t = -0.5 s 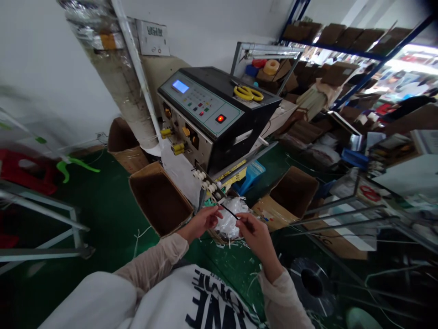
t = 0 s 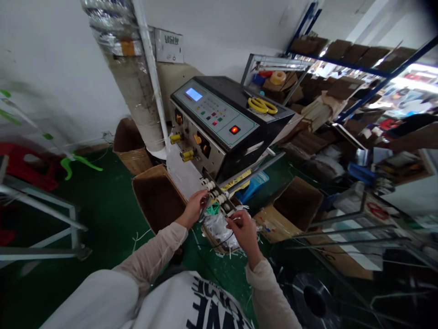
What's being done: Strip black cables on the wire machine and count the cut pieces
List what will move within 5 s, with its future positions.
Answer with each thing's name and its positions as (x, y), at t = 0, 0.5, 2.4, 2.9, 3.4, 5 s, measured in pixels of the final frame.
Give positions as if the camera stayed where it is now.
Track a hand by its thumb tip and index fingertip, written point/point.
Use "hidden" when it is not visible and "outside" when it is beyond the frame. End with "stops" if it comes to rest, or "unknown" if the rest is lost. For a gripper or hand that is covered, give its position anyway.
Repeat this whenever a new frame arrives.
long black cable: (223, 211) (230, 219) (195, 172) (198, 178) hidden (207, 185)
left hand: (208, 191)/(209, 192) (199, 183)/(202, 187) (186, 155)/(190, 161) (187, 156)/(192, 163) (187, 126)/(192, 119) (163, 204)/(165, 203)
right hand: (227, 218)/(234, 218) (237, 230)/(235, 234) unknown

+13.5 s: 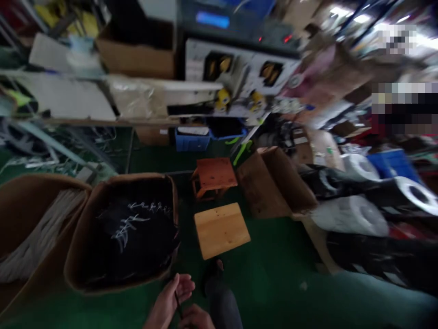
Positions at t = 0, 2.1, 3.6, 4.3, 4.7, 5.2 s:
short black cable piece: (178, 303) (240, 156) hidden hidden hidden hidden
long black feed cable: hidden hidden (293, 104) (294, 110) (284, 107) (293, 102)
left hand: (178, 272)/(190, 278) (254, 148)/(252, 163) (291, 107)/(287, 112) (278, 113)/(281, 101) stops
right hand: outside (295, 104)/(292, 100) (297, 105)/(295, 105) (305, 112)/(300, 114) (299, 110)/(294, 113) (306, 97)/(298, 97)

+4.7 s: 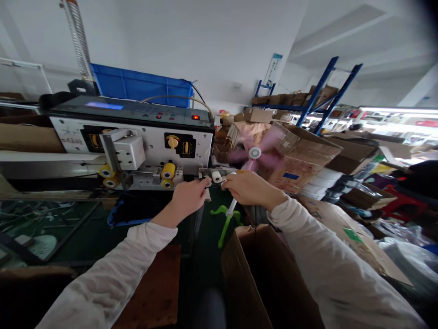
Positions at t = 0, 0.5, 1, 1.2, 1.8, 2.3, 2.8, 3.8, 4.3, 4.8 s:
short black cable piece: hidden hidden hidden hidden hidden hidden hidden (156, 282) (61, 311) outside
long black feed cable: (220, 183) (226, 177) (225, 175) (229, 176) (237, 184) (235, 183) (240, 181) (256, 218) (230, 228) (230, 228)
left hand: (203, 190)/(210, 180) (203, 193)/(207, 178) (207, 192)/(209, 176) (211, 196)/(215, 179) (218, 197)/(226, 176) (221, 194)/(227, 175) (221, 193)/(225, 175) (154, 259)/(171, 272) unknown
right hand: (232, 189)/(228, 192) (235, 173)/(228, 172) (235, 176)/(232, 179) (238, 173)/(236, 176) (250, 188)/(243, 186) (244, 181)/(242, 182) (258, 170)/(254, 164) (259, 210)/(258, 211) (220, 162)/(216, 146) (150, 126)/(139, 112)

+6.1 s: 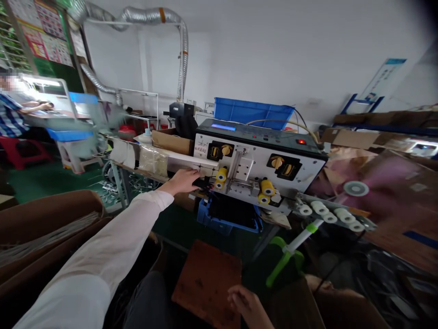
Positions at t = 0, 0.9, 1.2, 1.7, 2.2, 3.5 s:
short black cable piece: (243, 300) (224, 313) (212, 254) (208, 256) (202, 245) hidden
bundle of cut black cables: (198, 183) (180, 290) (199, 289) (192, 285) (193, 281) (184, 223)
left hand: (197, 187)/(199, 178) (182, 311)/(168, 325) (206, 284)/(198, 300) (204, 278)/(207, 288) (208, 276)/(205, 287) (201, 202)/(200, 211)
right hand: (232, 292)/(228, 295) (221, 314)/(214, 314) (221, 277)/(214, 264) (207, 255)/(207, 264) (207, 236)/(203, 231) (196, 238)/(202, 223)

